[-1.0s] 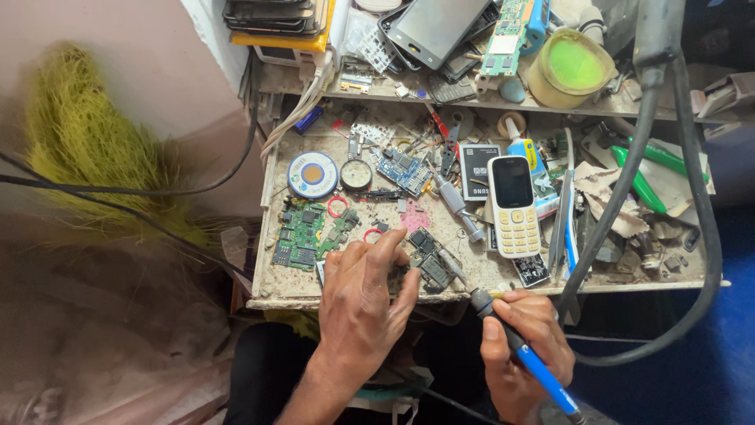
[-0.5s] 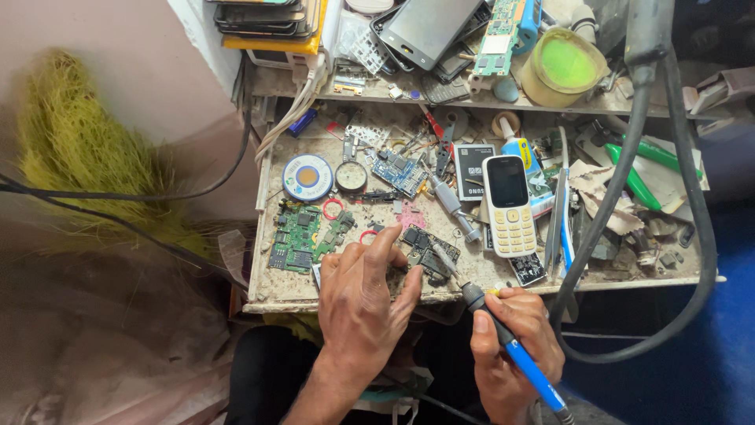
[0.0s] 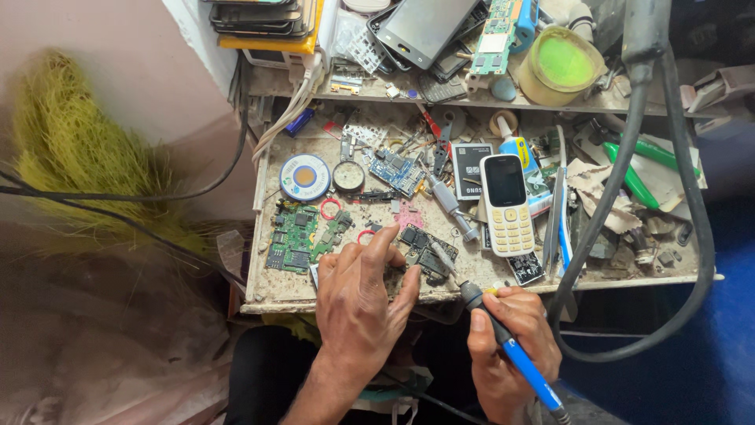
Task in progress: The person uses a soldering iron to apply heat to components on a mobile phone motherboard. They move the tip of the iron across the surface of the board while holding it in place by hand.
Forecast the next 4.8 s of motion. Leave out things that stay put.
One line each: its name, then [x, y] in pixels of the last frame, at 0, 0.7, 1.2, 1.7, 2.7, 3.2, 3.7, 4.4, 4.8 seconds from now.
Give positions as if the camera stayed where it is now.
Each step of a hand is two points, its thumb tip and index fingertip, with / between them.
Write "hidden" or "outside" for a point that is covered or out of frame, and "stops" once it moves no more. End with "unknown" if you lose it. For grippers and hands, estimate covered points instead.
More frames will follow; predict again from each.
blue-handled soldering iron: [498, 331] [494, 329] [499, 329] [499, 330] [517, 334] stops
right hand: [476, 308]/[489, 299] [474, 308]/[486, 299] [480, 308]/[493, 299] [480, 306]/[492, 298] [500, 315]/[509, 306] stops

